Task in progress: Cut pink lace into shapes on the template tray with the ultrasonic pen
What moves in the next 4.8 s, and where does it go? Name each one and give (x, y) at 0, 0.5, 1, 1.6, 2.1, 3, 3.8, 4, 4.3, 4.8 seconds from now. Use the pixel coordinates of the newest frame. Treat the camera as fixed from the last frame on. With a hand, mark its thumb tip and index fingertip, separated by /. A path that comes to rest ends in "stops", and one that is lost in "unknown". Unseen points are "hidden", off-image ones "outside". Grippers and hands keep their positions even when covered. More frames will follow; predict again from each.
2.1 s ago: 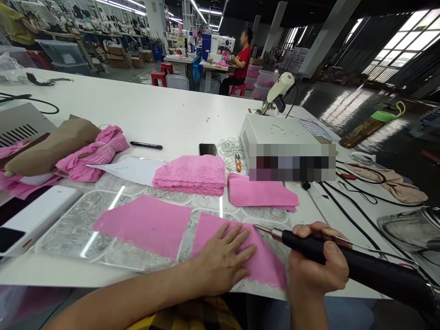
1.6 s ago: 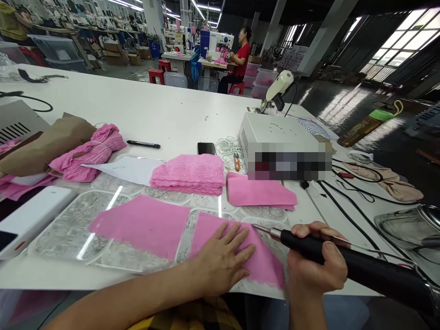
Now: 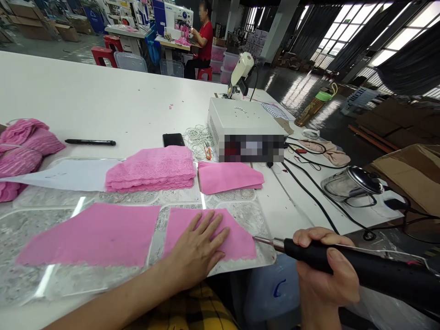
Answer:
black ultrasonic pen: (355, 267) (357, 273) (347, 268) (328, 246) (318, 244) (305, 230) (300, 230) (300, 230) (278, 225) (265, 218)
left hand: (224, 253)/(230, 230) (224, 252)/(229, 230) (225, 254)/(230, 230) (225, 254)/(228, 230) (225, 255)/(228, 230) (225, 256)/(228, 231) (222, 262)/(221, 234) (197, 255)/(197, 229) (179, 256)/(184, 231) (178, 258)/(182, 233)
right hand: (328, 250)/(325, 246) (340, 263)/(333, 253) (333, 257)/(329, 249) (305, 237)/(304, 228) (305, 239)/(303, 231) (285, 223)/(285, 215) (286, 226)/(285, 219) (288, 225)/(289, 218) (258, 218)/(262, 210) (250, 216)/(251, 208)

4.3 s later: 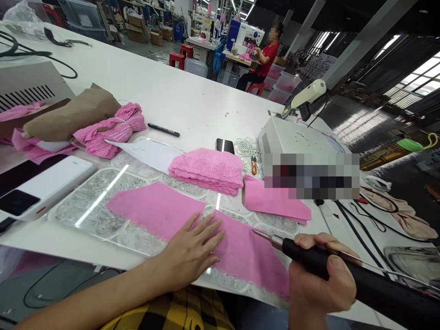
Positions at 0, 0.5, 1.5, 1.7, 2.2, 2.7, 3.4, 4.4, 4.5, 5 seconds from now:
black ultrasonic pen: (354, 278) (340, 265) (314, 249) (309, 248) (286, 243) (285, 253) (280, 258) outside outside (360, 326)
lined pink lace panel: (247, 254) (247, 254) (247, 254) (247, 254) (247, 254) (247, 254) (247, 254) (247, 254) (247, 254) (232, 236)
left hand: (218, 255)/(225, 233) (218, 257)/(223, 235) (207, 275)/(212, 248) (203, 279)/(210, 253) (197, 288)/(204, 262) (197, 292)/(203, 267) (178, 278)/(185, 261) (262, 317)/(257, 310) (282, 312)/(276, 304) (279, 279)/(278, 272)
right hand: (325, 258)/(330, 252) (313, 251)/(316, 244) (289, 235)/(292, 231) (289, 240)/(292, 231) (262, 233)/(263, 227) (266, 243)/(265, 238) (268, 250)/(266, 243) (395, 323)/(385, 303) (398, 329)/(389, 308) (347, 321)/(336, 297)

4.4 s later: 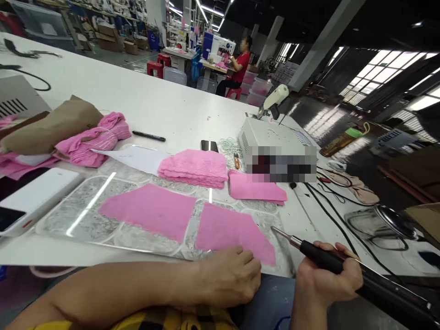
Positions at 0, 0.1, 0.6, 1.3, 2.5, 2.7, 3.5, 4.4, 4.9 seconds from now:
black ultrasonic pen: (357, 278) (362, 283) (332, 279) (275, 239) stops
lined pink lace panel: (233, 233) (233, 233) (224, 225) (166, 217) (162, 216) (160, 209) (140, 166) (139, 166) (129, 163)
lined pink lace panel: (151, 210) (151, 210) (151, 210) hidden hidden (155, 213) (136, 168) hidden hidden
left hand: (253, 282)/(249, 278) (270, 276)/(265, 272) (265, 250)/(265, 246) (116, 208)/(120, 210) (104, 221)/(114, 221) (103, 201)/(112, 206) (97, 165)/(92, 171) (116, 167)/(116, 170) (177, 168)/(180, 161)
right hand: (347, 262)/(340, 250) (349, 266)/(344, 253) (318, 271)/(311, 257) (191, 243)/(189, 235) (181, 242)/(176, 240) (181, 219)/(185, 221) (157, 175)/(156, 181) (191, 165)/(188, 164) (202, 172)/(201, 175)

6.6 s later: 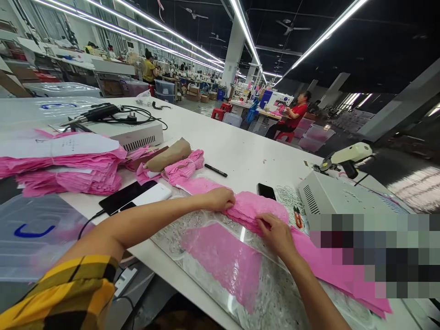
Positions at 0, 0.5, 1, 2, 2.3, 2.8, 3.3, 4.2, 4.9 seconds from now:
sheer pink lace piece: (253, 207) (257, 207) (294, 198) (318, 328) (319, 328) outside stops
plain pink lining piece: hidden hidden hidden hidden hidden (348, 266) (344, 264) (317, 319) (320, 326)
plain pink lining piece: hidden hidden hidden hidden hidden (346, 264) (342, 262) (315, 315) (318, 322)
left hand: (230, 205)/(228, 210) (248, 198)/(249, 201) (290, 211)/(280, 207) (281, 302)/(290, 302) (286, 290)/(291, 292) (306, 257)/(303, 259) unknown
right hand: (258, 220)/(254, 220) (249, 201)/(247, 202) (316, 193)/(314, 190) outside outside (373, 329)/outside (342, 283)/(334, 275) outside outside

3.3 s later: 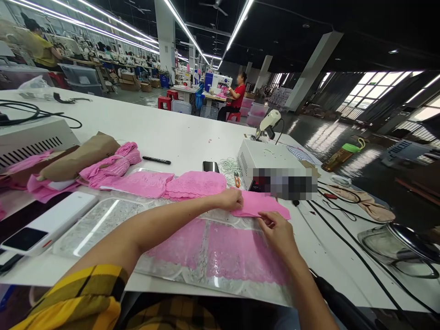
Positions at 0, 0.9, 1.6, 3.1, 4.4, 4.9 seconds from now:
plain pink lining piece: (260, 204) (242, 251) (244, 254) (246, 253) (245, 258) (245, 258)
plain pink lining piece: (260, 204) (241, 249) (243, 252) (245, 250) (170, 233) (180, 244)
right hand: (260, 218)/(258, 215) (267, 268)/(259, 261) (268, 277)/(262, 272) (259, 276)/(256, 263) (180, 229)/(173, 225) (214, 230)/(212, 233)

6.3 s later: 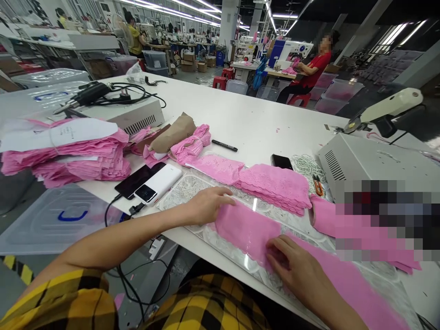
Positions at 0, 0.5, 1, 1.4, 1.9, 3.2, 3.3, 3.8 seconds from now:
plain pink lining piece: (337, 280) (337, 280) (337, 280) (340, 280) (343, 282) (350, 286) stops
plain pink lining piece: (246, 229) (244, 227) (246, 228) (239, 212) stops
left hand: (218, 208)/(236, 209) (208, 217)/(216, 220) (218, 224)/(236, 223) (268, 266)/(282, 266) (278, 275)/(294, 271) (316, 289)/(340, 284) (327, 299)/(353, 288) (328, 296)/(353, 303)
right hand: (270, 252)/(268, 254) (272, 254)/(268, 253) (291, 271)/(281, 261) (320, 302)/(308, 286) (320, 307)/(309, 283) outside/(405, 324) outside outside

